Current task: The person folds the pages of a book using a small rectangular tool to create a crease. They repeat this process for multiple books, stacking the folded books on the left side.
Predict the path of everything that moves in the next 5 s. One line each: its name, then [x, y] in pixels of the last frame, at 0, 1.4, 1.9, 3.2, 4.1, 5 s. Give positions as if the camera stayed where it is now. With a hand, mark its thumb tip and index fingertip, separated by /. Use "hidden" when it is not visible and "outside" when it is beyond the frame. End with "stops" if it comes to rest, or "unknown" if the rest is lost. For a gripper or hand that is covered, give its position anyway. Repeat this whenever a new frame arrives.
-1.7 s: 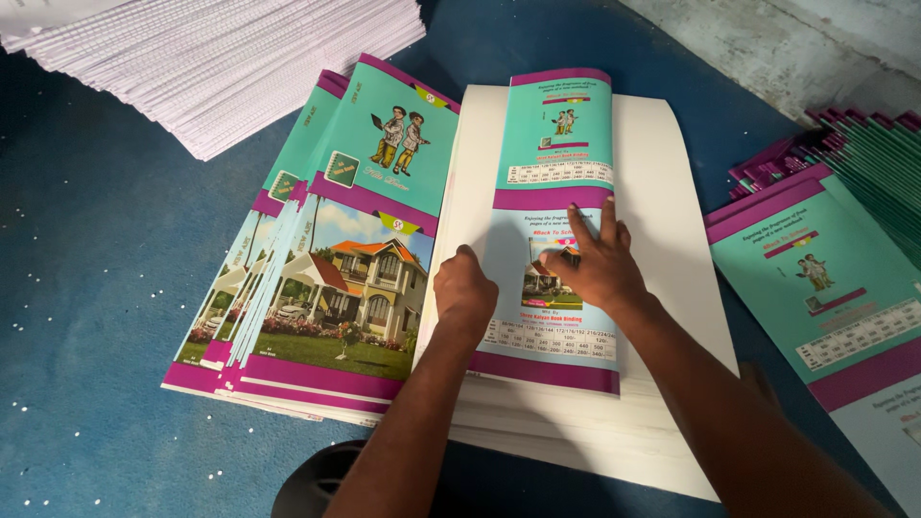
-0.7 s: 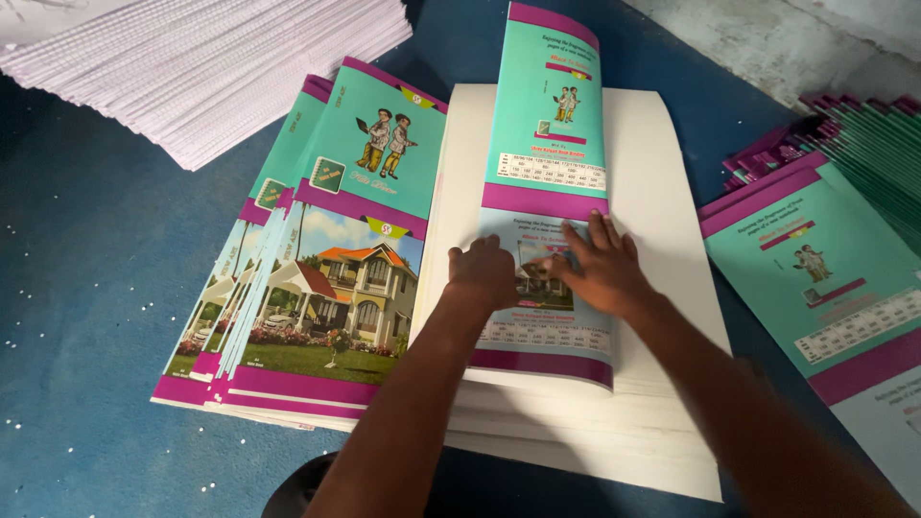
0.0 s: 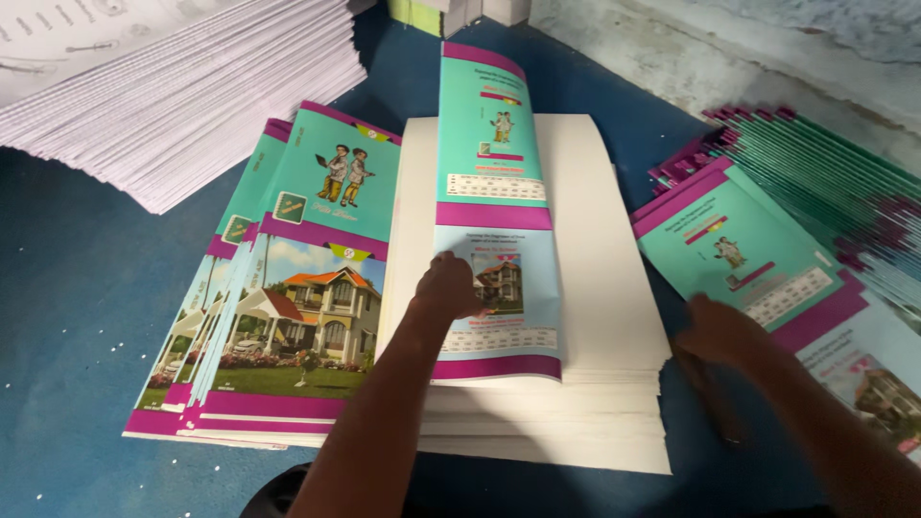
small brown rectangular creasing tool: [709, 391] [551, 287] [542, 233] [531, 132] [530, 141] [537, 224]
left hand: [485, 316]/[457, 271] [478, 321]/[492, 268] [481, 319]/[493, 273] [487, 329]/[493, 281] [487, 323]/[494, 281] [490, 314]/[493, 273]
right hand: [676, 341]/[692, 314] [569, 301]/[535, 272] [558, 248]/[535, 224] [529, 140]/[537, 134] [540, 157]/[532, 136] [548, 240]/[531, 219]

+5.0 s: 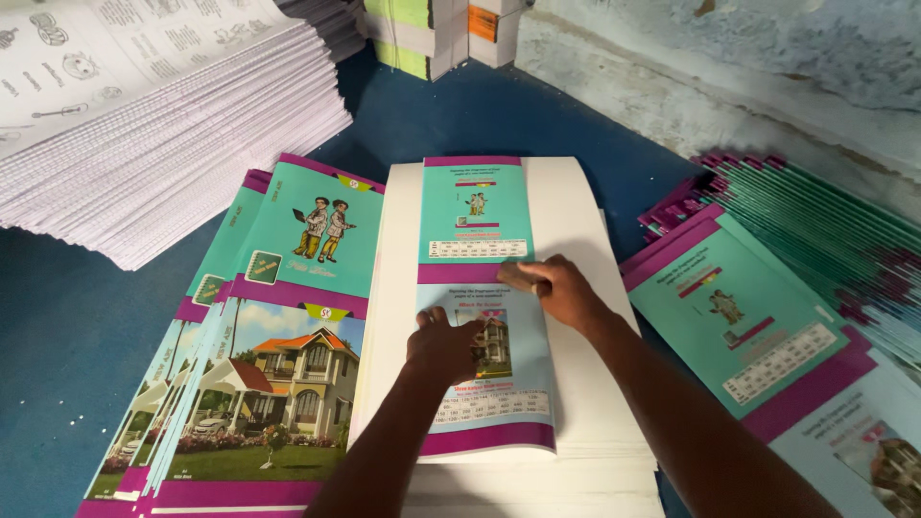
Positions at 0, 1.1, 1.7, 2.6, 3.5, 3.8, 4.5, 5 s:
teal and purple printed cover sheet: [481, 288] [478, 274] [477, 273] [466, 281] [389, 265] [340, 276] [281, 321] [289, 328]
small brown rectangular creasing tool: [524, 279] [537, 362] [554, 424] [690, 420] hidden hidden hidden hidden
left hand: [478, 370]/[481, 324] [473, 361]/[481, 303] [482, 339]/[482, 313] [525, 367]/[491, 348] [356, 348]/[351, 341] [273, 335]/[270, 331] [170, 383]/[174, 382] [182, 417]/[178, 387]
right hand: [539, 288]/[520, 266] [551, 366]/[528, 344] [576, 417]/[542, 400] [668, 386]/[671, 359] [619, 372]/[638, 355] [619, 374]/[635, 354] [622, 373]/[640, 354] [618, 373]/[644, 362]

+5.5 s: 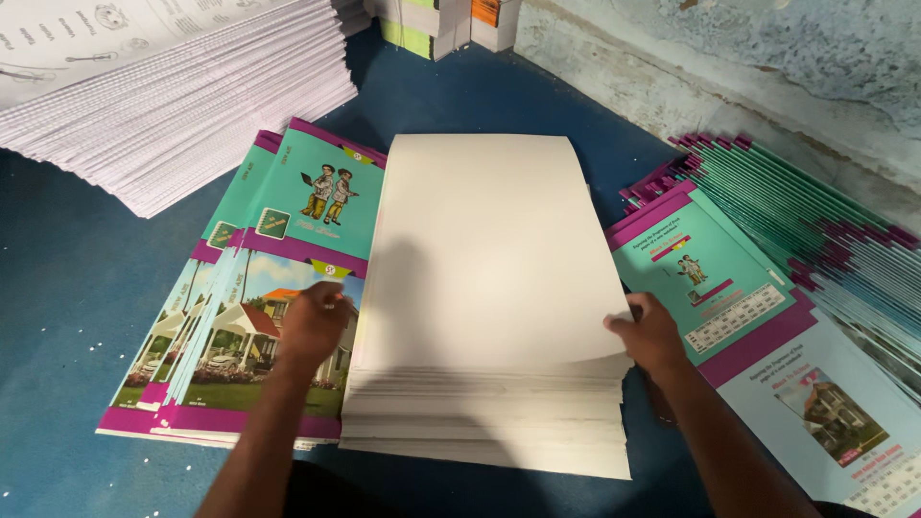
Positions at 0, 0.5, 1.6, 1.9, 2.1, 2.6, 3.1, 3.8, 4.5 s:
teal and purple printed cover sheet: [485, 252] [500, 245] [519, 269] [522, 267] [517, 271] [534, 268] [512, 239] [492, 240] [490, 248]
left hand: [346, 296]/[339, 283] [380, 299]/[360, 288] [406, 319]/[397, 306] [425, 324]/[414, 310] [428, 328]/[416, 318] [470, 314]/[464, 298] [477, 277]/[464, 291] [447, 294]/[423, 291] [423, 301]/[419, 290]
right hand: [604, 319]/[624, 303] [622, 312]/[628, 280] [634, 311]/[633, 275] [603, 311]/[615, 266] [571, 318]/[595, 267] [511, 343]/[541, 280] [495, 320]/[499, 287] [494, 275]/[522, 227] [477, 281]/[509, 230]

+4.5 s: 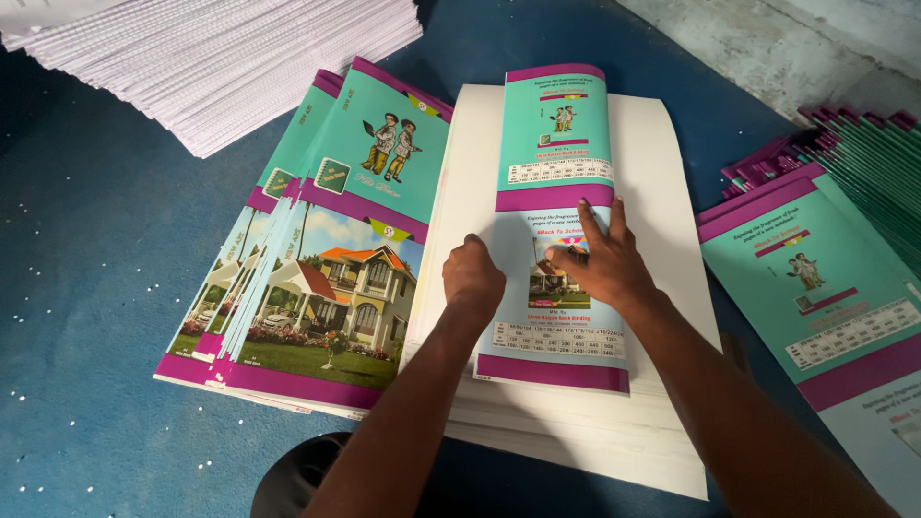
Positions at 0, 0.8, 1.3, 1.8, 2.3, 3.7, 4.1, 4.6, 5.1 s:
small brown rectangular creasing tool: [735, 360] [735, 360] [735, 360] [735, 360] [735, 360] [598, 296] [602, 244] [604, 191] [606, 145]
left hand: [483, 272]/[479, 260] [498, 270]/[497, 261] [513, 281]/[507, 262] [546, 300]/[532, 251] [545, 305]/[537, 250] [541, 306]/[536, 255] [543, 309]/[545, 244] [546, 312]/[551, 250] [548, 320]/[549, 254]
right hand: [546, 257]/[586, 202] [543, 268]/[578, 214] [536, 265]/[573, 219] [619, 262]/[620, 241] [725, 359]/[741, 351] [619, 310]/[597, 278] [623, 260]/[605, 229] [619, 207]/[609, 178] [614, 165]/[615, 136]

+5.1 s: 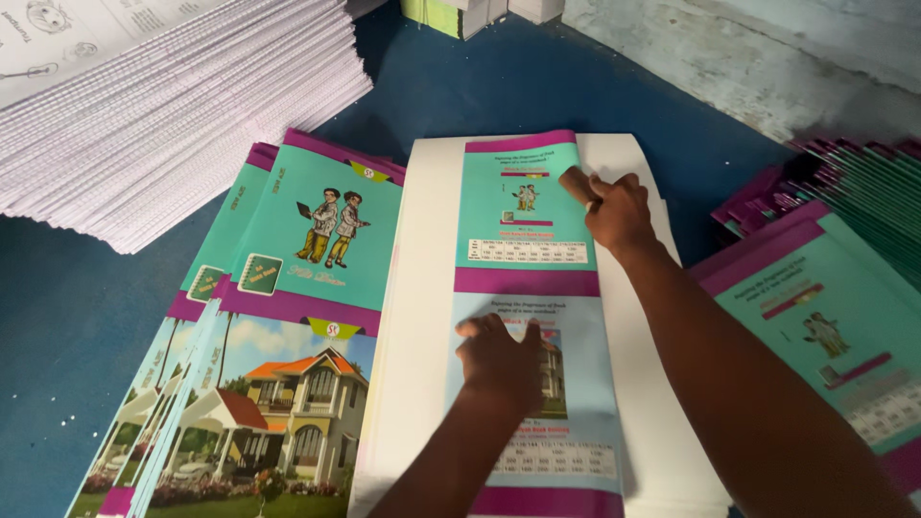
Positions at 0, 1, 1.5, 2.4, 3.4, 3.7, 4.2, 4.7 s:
teal and purple printed cover sheet: [528, 292] [529, 290] [531, 291] [528, 276] [526, 271] [528, 275] [523, 280] [501, 283]
small brown rectangular creasing tool: [581, 189] [579, 171] [581, 238] [599, 306] [633, 474] [640, 476] [756, 444] [753, 478]
left hand: [533, 404]/[528, 322] [532, 408]/[529, 325] [531, 390]/[531, 316] [531, 358]/[524, 302] [524, 340]/[514, 309] [570, 353]/[541, 309] [596, 390]/[550, 315] [553, 363]/[550, 366]
right hand: [594, 207]/[591, 175] [589, 187]/[586, 159] [589, 252]/[581, 224] [607, 313]/[593, 282] [644, 456]/[613, 425] [643, 456]/[618, 417] [726, 405]/[737, 379] [731, 398]/[736, 366]

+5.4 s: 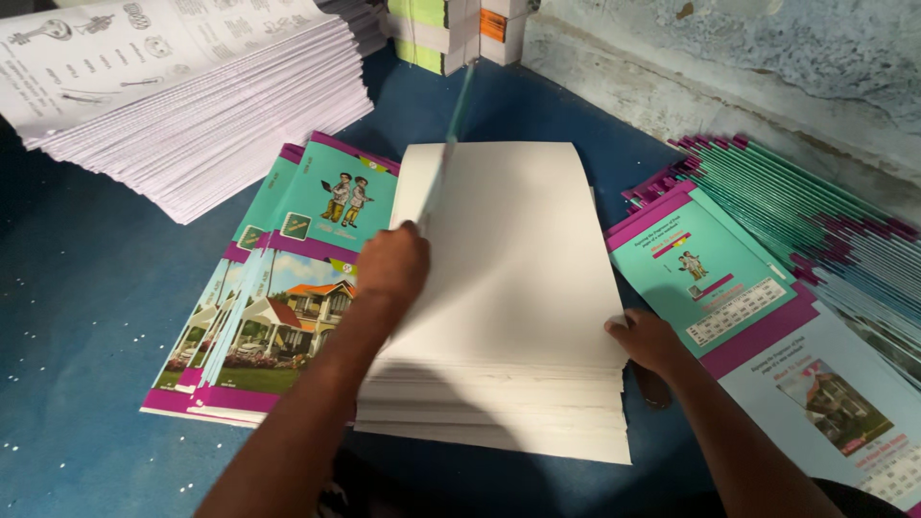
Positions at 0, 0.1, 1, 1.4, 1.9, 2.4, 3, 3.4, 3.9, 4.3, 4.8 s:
teal and purple printed cover sheet: [429, 216] [414, 215] [308, 265] [316, 270] [313, 260] stops
teal and purple printed cover sheet: [497, 256] [497, 256] [497, 256] [497, 256] [499, 246] [506, 250] [515, 251] [517, 254] [535, 249] [505, 228] [490, 223]
left hand: [417, 239]/[410, 247] [394, 232]/[388, 239] [234, 292]/[242, 297] [248, 313]/[237, 294] [346, 289]/[337, 283] [399, 311]/[393, 296] [402, 327]/[401, 304] [414, 329]/[412, 309] [453, 306]/[453, 297] [480, 276]/[469, 295] [460, 276]/[456, 289]
right hand: [605, 323]/[620, 322] [604, 325]/[620, 326] [595, 325]/[624, 315] [599, 323]/[630, 300] [622, 292]/[627, 281] [624, 302]/[631, 270] [624, 296]/[625, 267] [563, 318]/[595, 275] [497, 341]/[536, 271] [456, 344]/[482, 294] [498, 260]/[515, 220]

